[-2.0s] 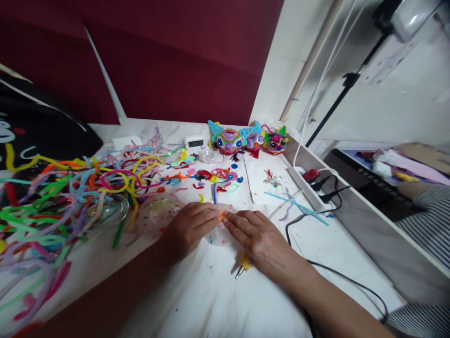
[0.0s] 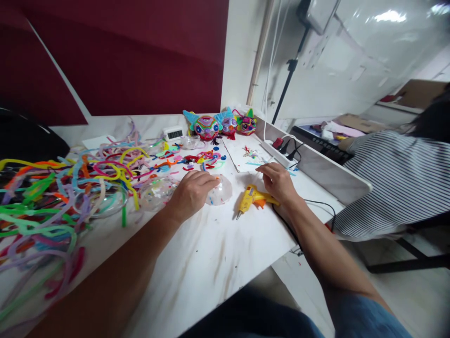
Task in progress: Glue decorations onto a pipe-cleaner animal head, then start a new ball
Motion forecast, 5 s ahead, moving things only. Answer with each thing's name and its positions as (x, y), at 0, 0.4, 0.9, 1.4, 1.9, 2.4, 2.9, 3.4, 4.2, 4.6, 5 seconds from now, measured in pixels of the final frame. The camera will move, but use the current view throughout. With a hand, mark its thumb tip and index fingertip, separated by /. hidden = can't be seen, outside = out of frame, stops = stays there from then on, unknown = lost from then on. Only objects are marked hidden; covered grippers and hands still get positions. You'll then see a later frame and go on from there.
yellow hot glue gun: (250, 198) (250, 198) (250, 198) (251, 194) (251, 194) (254, 158) (243, 142) (240, 157) (235, 162) stops
left hand: (210, 184)/(221, 184) (211, 186)/(221, 183) (210, 188)/(221, 182) (211, 185)/(220, 181) (211, 183)/(218, 174) (211, 184)/(217, 169) (205, 186)/(215, 168) (206, 186)/(214, 168) (207, 185)/(214, 165) (208, 187)/(210, 161) (207, 188)/(208, 160)
right hand: (266, 175)/(253, 173) (264, 175)/(251, 174) (259, 176)/(249, 177) (266, 199)/(263, 196) (266, 201)/(262, 201) (275, 173)/(267, 165) (256, 162)/(253, 153) (256, 171)/(250, 165) (253, 174)/(244, 172) stops

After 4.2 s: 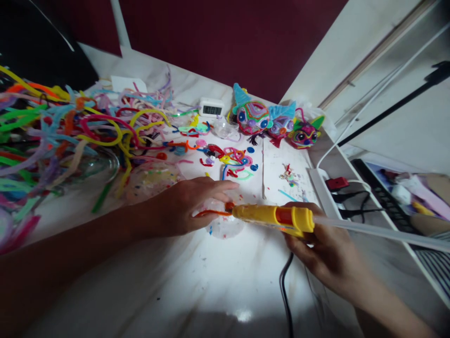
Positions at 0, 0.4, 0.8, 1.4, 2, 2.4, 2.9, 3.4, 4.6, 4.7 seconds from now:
yellow hot glue gun: (278, 217) (277, 216) (274, 211) (274, 214) (272, 208) (272, 206) (274, 205) (272, 206) (272, 191) (271, 190)
left hand: (217, 210)/(239, 190) (217, 212)/(238, 181) (215, 211)/(234, 178) (217, 212)/(234, 176) (214, 212)/(234, 174) (214, 210)/(234, 173) (215, 211)/(233, 173) (215, 210)/(233, 173) stops
right hand: (289, 232)/(280, 227) (289, 231)/(279, 226) (286, 227)/(282, 227) (286, 230)/(274, 221) (286, 224)/(283, 227) (285, 221)/(279, 221) (286, 219)/(281, 219) (285, 221)/(281, 222) (278, 209)/(275, 203) (278, 207)/(274, 202)

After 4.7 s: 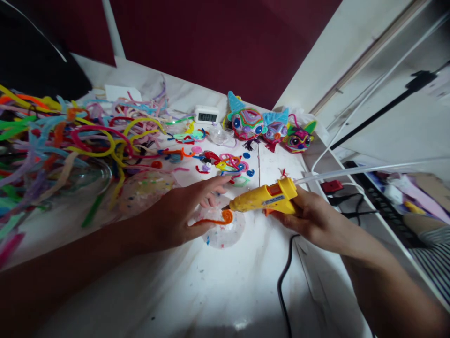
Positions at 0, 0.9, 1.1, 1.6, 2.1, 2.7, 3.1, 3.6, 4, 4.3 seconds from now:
yellow hot glue gun: (268, 197) (269, 202) (269, 204) (273, 214) (272, 213) (270, 204) (276, 207) (278, 207) (284, 215) (285, 220)
right hand: (275, 215)/(271, 209) (280, 218)/(276, 218) (283, 219)/(281, 223) (290, 228)/(289, 236) (287, 226)/(284, 229) (283, 219)/(281, 220) (288, 223)/(286, 224) (288, 224)/(285, 223) (294, 231)/(295, 236) (293, 235)/(288, 234)

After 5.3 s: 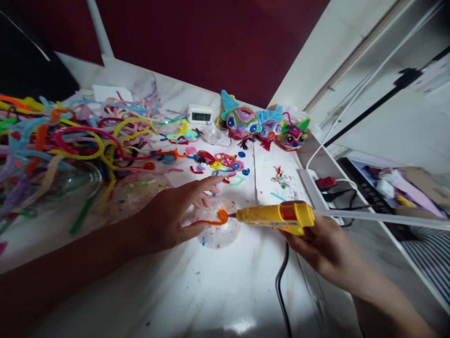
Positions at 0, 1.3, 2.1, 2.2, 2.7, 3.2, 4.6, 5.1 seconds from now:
yellow hot glue gun: (279, 216) (265, 204) (261, 214) (265, 218) (266, 220) (262, 219) (270, 205) (279, 214)
right hand: (288, 232)/(284, 231) (281, 218)/(274, 220) (283, 228)/(266, 223) (285, 231)/(265, 220) (284, 232)/(263, 219) (280, 230)/(263, 222) (286, 220)/(281, 222) (293, 231)/(290, 233)

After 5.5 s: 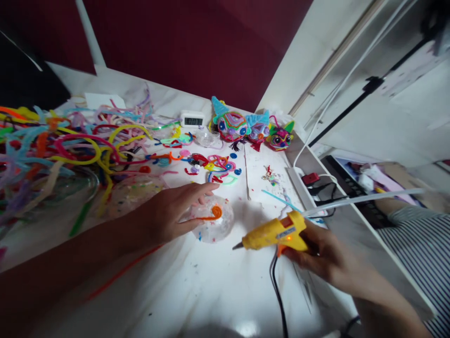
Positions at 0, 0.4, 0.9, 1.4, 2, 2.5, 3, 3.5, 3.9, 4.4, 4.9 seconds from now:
yellow hot glue gun: (277, 233) (255, 251) (242, 261) stops
left hand: (202, 217)/(216, 188) (198, 214)/(202, 216) (195, 213)/(198, 215) (196, 208)/(201, 211) (206, 199)/(208, 208) unknown
right hand: (285, 249)/(282, 244) (267, 265)/(270, 266) (245, 240)/(227, 223) (231, 233)/(218, 216) (231, 233)/(217, 215) (230, 231)/(216, 214) (230, 231)/(216, 215) (230, 232)/(217, 216) (230, 234)/(216, 215) (233, 230)/(216, 215) (218, 202)/(205, 199)

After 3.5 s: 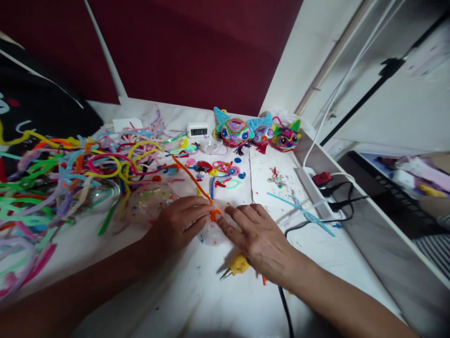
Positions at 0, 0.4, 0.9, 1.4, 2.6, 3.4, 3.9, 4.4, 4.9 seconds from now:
left hand: (206, 214)/(215, 210) (205, 215)/(214, 211) (205, 217)/(214, 212) (205, 217)/(214, 214) (211, 218)/(214, 215) (211, 216)/(219, 211) (212, 216)/(218, 212) (210, 226)/(221, 221) (209, 229)/(222, 224)
right hand: (230, 235)/(217, 219) (229, 236)/(216, 218) (232, 232)/(216, 218) (218, 206)/(207, 203) (231, 213)/(225, 214) (232, 227)/(226, 228) (228, 234)/(221, 236) (229, 249)/(221, 246) (215, 256)/(210, 232)

